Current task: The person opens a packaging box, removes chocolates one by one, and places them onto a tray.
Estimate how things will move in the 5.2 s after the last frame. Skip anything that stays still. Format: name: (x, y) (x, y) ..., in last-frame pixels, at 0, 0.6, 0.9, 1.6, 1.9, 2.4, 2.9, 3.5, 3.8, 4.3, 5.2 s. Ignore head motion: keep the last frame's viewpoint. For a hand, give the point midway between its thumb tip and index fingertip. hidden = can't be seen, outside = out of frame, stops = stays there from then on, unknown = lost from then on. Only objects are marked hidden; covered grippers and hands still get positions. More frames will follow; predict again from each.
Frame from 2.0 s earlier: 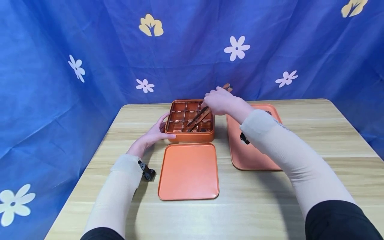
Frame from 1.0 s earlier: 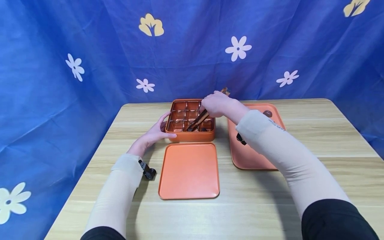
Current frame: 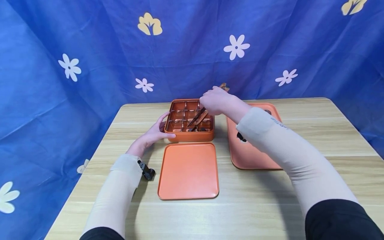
metal tongs: (207, 107) (206, 109) (206, 110) (205, 105) (201, 102) (200, 102) (202, 104) (203, 106) (208, 102) (231, 91) (302, 124)
dark heart-shaped chocolate: (192, 130) (192, 130) (192, 130) (192, 130) (192, 130) (192, 130) (192, 130) (191, 129) (191, 126) (202, 113) (258, 133)
right hand: (195, 109) (194, 111) (193, 111) (192, 105) (187, 104) (186, 103) (188, 104) (190, 107) (194, 102) (217, 94) (286, 124)

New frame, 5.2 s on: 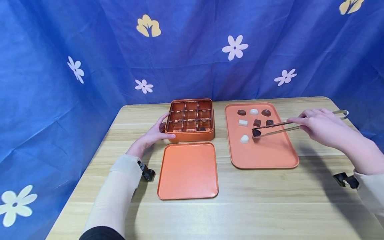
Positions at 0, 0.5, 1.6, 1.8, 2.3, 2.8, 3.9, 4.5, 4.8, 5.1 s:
metal tongs: (300, 124) (300, 129) (251, 102) (241, 103) (229, 107) (225, 107) (225, 104) (265, 104) (290, 113) (317, 121)
dark round chocolate: (202, 129) (202, 129) (202, 129) (202, 129) (202, 129) (202, 129) (203, 125) (228, 119) (246, 124) (266, 126)
right hand: (285, 124) (285, 129) (234, 105) (227, 106) (218, 111) (212, 110) (212, 106) (251, 105) (274, 115) (299, 122)

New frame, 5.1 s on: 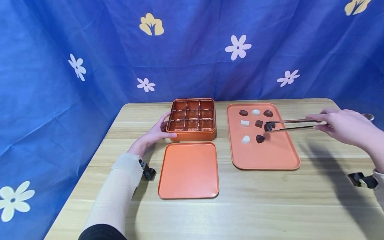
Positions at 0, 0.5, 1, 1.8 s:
metal tongs: (319, 123) (324, 136) (322, 134) (319, 135)
dark round chocolate: (268, 127) (274, 138) stops
right hand: (301, 124) (307, 135) (314, 133) (313, 136)

